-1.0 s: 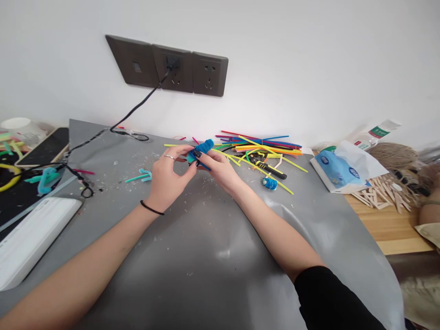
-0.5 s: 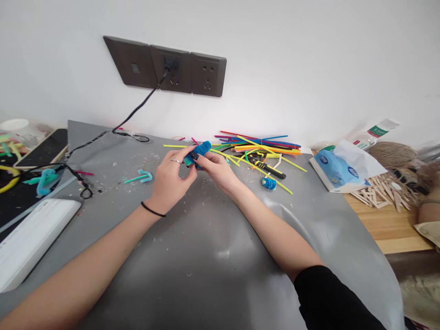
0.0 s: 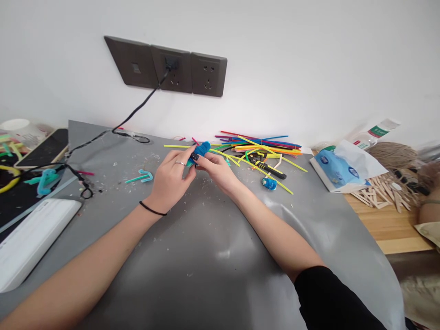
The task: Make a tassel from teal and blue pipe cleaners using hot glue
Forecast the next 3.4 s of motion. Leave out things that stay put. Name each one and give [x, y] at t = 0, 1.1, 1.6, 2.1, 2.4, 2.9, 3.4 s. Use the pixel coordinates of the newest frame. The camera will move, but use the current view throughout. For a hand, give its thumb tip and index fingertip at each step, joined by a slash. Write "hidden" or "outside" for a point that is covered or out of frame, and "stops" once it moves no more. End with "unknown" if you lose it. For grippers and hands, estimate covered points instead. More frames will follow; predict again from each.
left hand: [190, 164]/[198, 145] [192, 166]/[189, 140] [199, 165]/[195, 165] [185, 158]/[183, 165] [190, 161]/[188, 164] [188, 157]/[185, 153] [198, 161]/[188, 147]
right hand: [190, 155]/[192, 162] [191, 155]/[190, 154] [197, 151]/[193, 153] [192, 158]/[189, 159] [187, 163]/[191, 161] [192, 158]/[198, 155] [192, 155]/[200, 154]

